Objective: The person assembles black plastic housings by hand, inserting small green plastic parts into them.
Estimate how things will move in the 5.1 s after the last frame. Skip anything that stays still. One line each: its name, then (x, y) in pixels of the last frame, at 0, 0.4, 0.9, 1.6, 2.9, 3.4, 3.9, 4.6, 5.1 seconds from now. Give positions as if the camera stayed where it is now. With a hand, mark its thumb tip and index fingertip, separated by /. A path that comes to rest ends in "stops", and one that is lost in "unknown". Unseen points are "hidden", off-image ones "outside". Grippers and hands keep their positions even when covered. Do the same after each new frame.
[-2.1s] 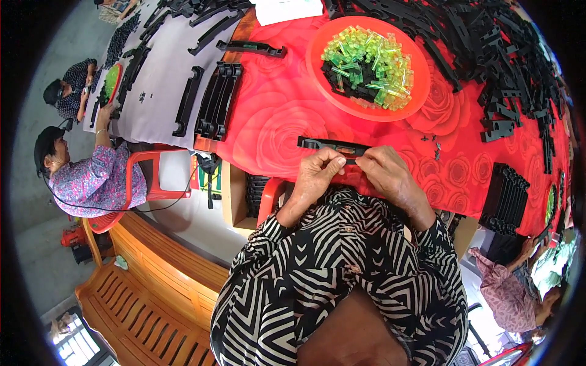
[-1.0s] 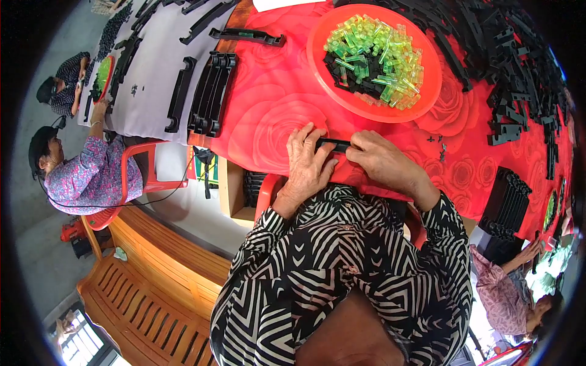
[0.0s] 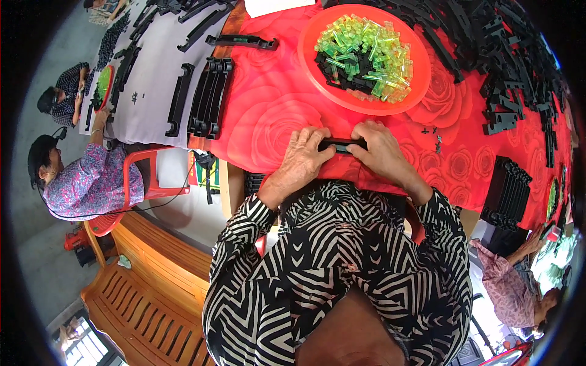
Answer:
left hand: (320, 158)/(332, 149) (322, 155)/(330, 147) (321, 154)/(330, 145) (321, 152)/(319, 145) (323, 149)/(317, 142) (325, 153)/(332, 145) (327, 149)/(323, 135) (331, 150)/(328, 131) (328, 150)/(327, 132)
right hand: (352, 149)/(358, 139) (349, 148)/(355, 137) (348, 151)/(353, 139) (349, 152)/(353, 140) (343, 147)/(353, 137) (343, 146)/(355, 136) (338, 148)/(353, 139) (338, 148)/(355, 139) (364, 138)/(365, 134)

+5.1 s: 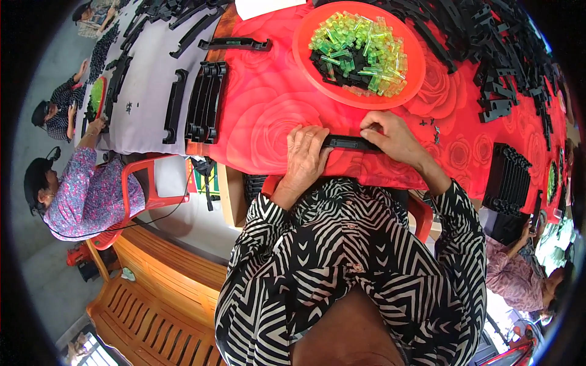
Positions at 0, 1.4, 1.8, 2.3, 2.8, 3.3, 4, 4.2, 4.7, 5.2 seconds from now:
long black plastic housing: (337, 141) (347, 144) (346, 145) (349, 148) (348, 148) (345, 149) (343, 145) (348, 141) (342, 143) (332, 145)
left hand: (329, 147)/(327, 129) (342, 153)/(346, 142) (343, 154)/(346, 148) (345, 155)/(348, 147) (345, 155)/(346, 147) (345, 156)/(346, 148) (340, 153)/(339, 145) (344, 150)/(343, 143) (339, 151)/(340, 143) (334, 155)/(328, 148)
right hand: (364, 133)/(365, 129) (353, 149)/(364, 139) (353, 151)/(364, 141) (351, 154)/(360, 140) (350, 152)/(358, 139) (347, 155)/(356, 142) (389, 103)/(395, 103) (389, 74)/(390, 69) (383, 77)/(384, 69) (384, 93)/(395, 91)

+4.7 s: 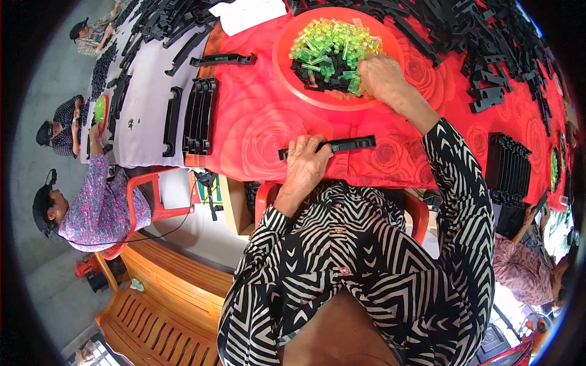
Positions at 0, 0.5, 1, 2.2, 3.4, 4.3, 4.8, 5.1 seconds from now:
left hand: (328, 155)/(328, 147) (323, 159)/(317, 153) (328, 162)/(322, 153) (321, 160)/(322, 153) (323, 163)/(324, 155) (322, 165)/(326, 156) (323, 155)/(319, 148) (321, 154)/(320, 145)
right hand: (367, 77)/(368, 70) (363, 93)/(373, 90) (342, 152)/(341, 148) (340, 154)/(340, 146) (342, 152)/(344, 149) (345, 159)/(342, 154) (344, 154)/(341, 148) (344, 149)/(342, 143)

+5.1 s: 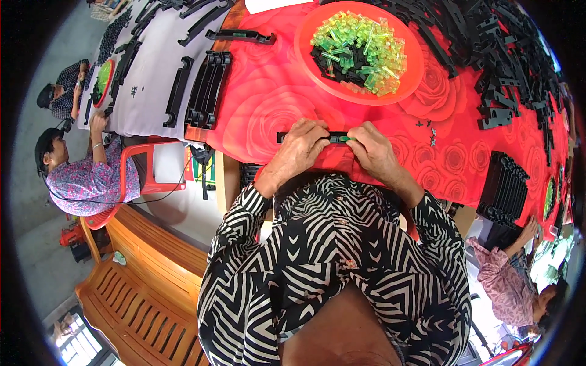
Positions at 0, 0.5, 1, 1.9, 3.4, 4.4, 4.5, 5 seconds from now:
long black plastic housing: (331, 137) (332, 136) (330, 138) (330, 141) (321, 142) stops
left hand: (327, 144)/(327, 134) (332, 150)/(330, 141) (333, 150)/(330, 142) (337, 146)/(337, 141) (335, 146)/(335, 141) (339, 158)/(338, 147) (338, 157)/(337, 146) (329, 157)/(318, 131)
right hand: (351, 143)/(351, 136) (348, 143)/(349, 138) (351, 147)/(352, 142) (350, 157)/(344, 147) (337, 147)/(343, 142) (338, 153)/(351, 149) (336, 153)/(349, 148) (342, 144)/(349, 141)

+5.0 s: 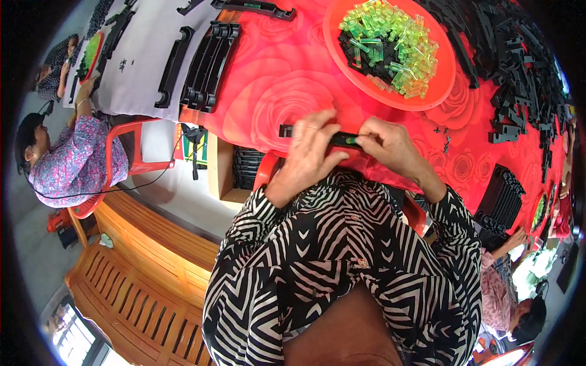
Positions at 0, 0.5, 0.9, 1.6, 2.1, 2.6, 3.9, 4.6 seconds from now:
long black plastic housing: (335, 138) (335, 137) (335, 138) (335, 141) (333, 138) (320, 143) (337, 135) (335, 133)
small translucent green plastic tube: (353, 141) (388, 134) (388, 144) (378, 145) (379, 132) (354, 150) (362, 138) (354, 137)
left hand: (343, 153)/(336, 125) (301, 138)/(293, 116) (309, 150)/(307, 123) (319, 156)/(315, 141) (304, 146)/(299, 130) (328, 154)/(326, 158) (329, 149)/(328, 132) (336, 151)/(342, 136)
right hand: (359, 142)/(366, 139) (395, 138)/(400, 137) (393, 150)/(397, 149) (387, 152)/(390, 150) (389, 138)/(390, 134) (365, 151)/(367, 150) (369, 141)/(371, 134) (361, 140)/(364, 137)

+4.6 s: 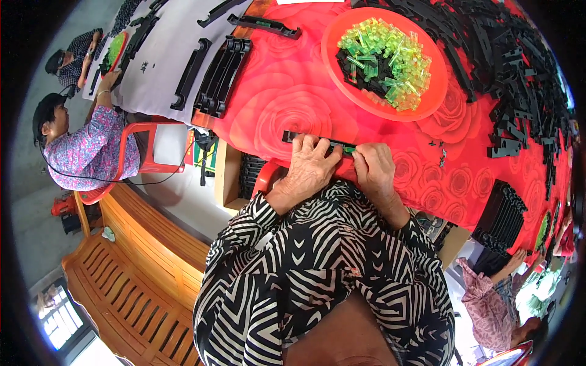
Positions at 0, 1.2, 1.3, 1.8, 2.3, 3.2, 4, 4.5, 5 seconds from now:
long black plastic housing: (332, 145) (326, 143) (326, 143) (325, 143) (327, 143) (341, 144) (251, 82) (244, 70) (246, 79)
small translucent green plastic tube: (350, 149) hidden hidden hidden hidden (406, 142) (397, 142) (393, 142) (391, 141)
left hand: (333, 163)/(339, 148) (350, 158)/(347, 152) (349, 155)/(347, 150) (353, 157)/(348, 151) (354, 158)/(346, 159) (321, 148)/(323, 126) (251, 102)/(236, 95) (244, 90)/(230, 85) (346, 131)/(343, 130)
right hand: (356, 152)/(359, 149) (355, 152)/(357, 151) (357, 151)/(360, 151) (356, 152)/(364, 152) (354, 157)/(366, 155) (412, 148)/(413, 149) (403, 149)/(403, 151) (397, 150)/(398, 151) (397, 149)/(399, 151)

